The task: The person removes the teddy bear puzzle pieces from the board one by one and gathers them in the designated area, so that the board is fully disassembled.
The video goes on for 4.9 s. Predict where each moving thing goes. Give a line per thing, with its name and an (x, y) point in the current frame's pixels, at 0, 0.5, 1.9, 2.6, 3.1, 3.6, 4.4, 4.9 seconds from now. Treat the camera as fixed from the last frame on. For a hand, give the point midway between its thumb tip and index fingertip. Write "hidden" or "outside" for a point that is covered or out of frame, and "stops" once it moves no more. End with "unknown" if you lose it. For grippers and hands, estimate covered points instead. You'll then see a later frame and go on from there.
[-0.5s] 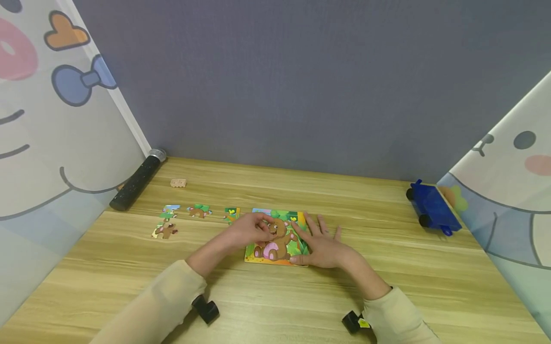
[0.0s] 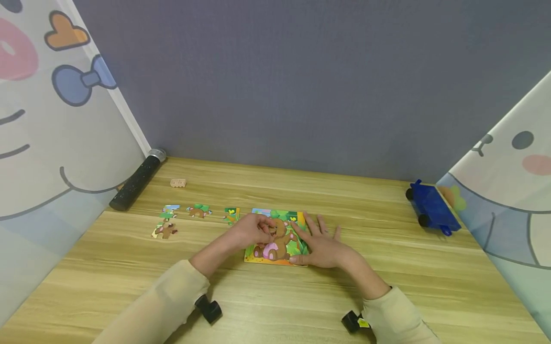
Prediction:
brown bear-chest puzzle piece: (276, 238) (276, 237) (277, 235) (272, 232) (259, 228) (246, 228) (223, 230) (206, 233)
left hand: (273, 237) (277, 237) (274, 231) (266, 227) (252, 227) (238, 226) (215, 228) (197, 231)

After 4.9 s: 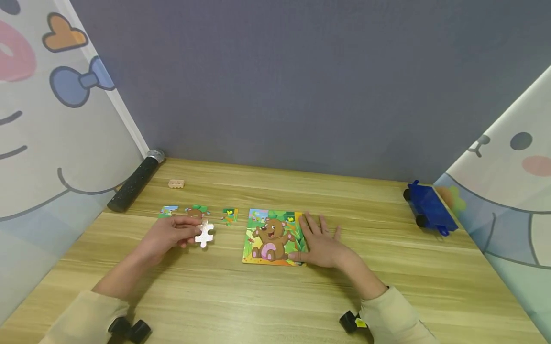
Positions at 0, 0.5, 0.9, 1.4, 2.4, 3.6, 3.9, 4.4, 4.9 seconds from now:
brown bear-chest puzzle piece: (204, 234) (192, 236) stops
left hand: (195, 232) (183, 232) (180, 231) (176, 228) (214, 230) (267, 236) (275, 235) (282, 236) (285, 237)

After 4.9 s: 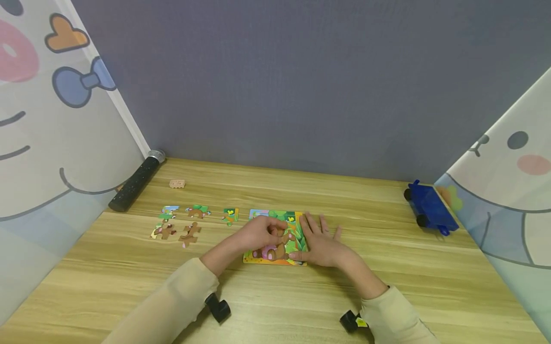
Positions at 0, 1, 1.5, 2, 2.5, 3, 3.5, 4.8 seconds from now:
green puzzle piece with bear paw and leaves: (293, 238) (292, 237) (291, 234) (292, 233) (276, 229) (262, 231) (249, 232) (228, 237)
left hand: (286, 237) (285, 234) (283, 232) (283, 233) (266, 228) (252, 231) (239, 232) (216, 234)

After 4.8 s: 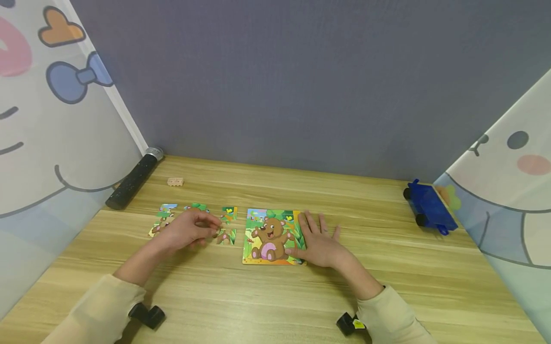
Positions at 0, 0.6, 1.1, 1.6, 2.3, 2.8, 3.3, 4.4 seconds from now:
yellow corner puzzle piece with bear foot: (254, 252) (254, 252) (254, 252) (254, 252) (255, 250) (255, 249) (256, 249) (245, 238)
left hand: (215, 233) (225, 235) (241, 242) (250, 248) (252, 253) (252, 253) (254, 248) (240, 232)

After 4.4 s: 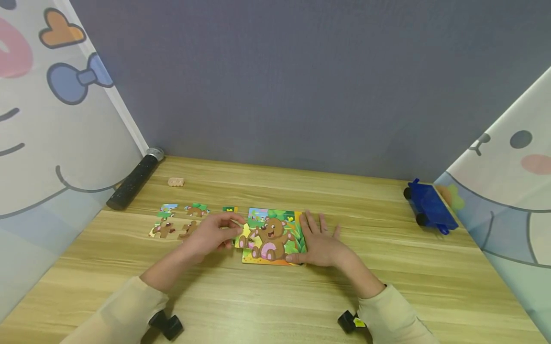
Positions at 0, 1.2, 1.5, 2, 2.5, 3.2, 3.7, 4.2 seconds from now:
yellow corner puzzle piece with bear foot: (245, 238) (188, 242) (176, 245) (160, 251) (148, 254) stops
left hand: (240, 232) (180, 233) (169, 237) (155, 243) (143, 246) (154, 238) (189, 237) (216, 236)

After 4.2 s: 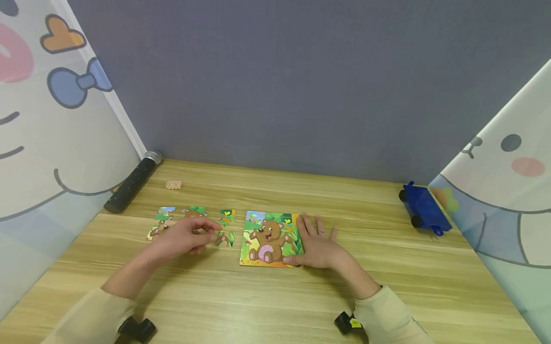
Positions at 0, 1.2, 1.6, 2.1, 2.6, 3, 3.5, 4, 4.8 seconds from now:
puzzle piece with pink belly and brown leg: (270, 257) (270, 257) (270, 257) (271, 255) (272, 253) (270, 253) (266, 250) (247, 250) (209, 254)
left hand: (214, 238) (259, 253) (262, 256) (261, 256) (262, 253) (261, 253) (256, 250) (235, 247) (197, 254)

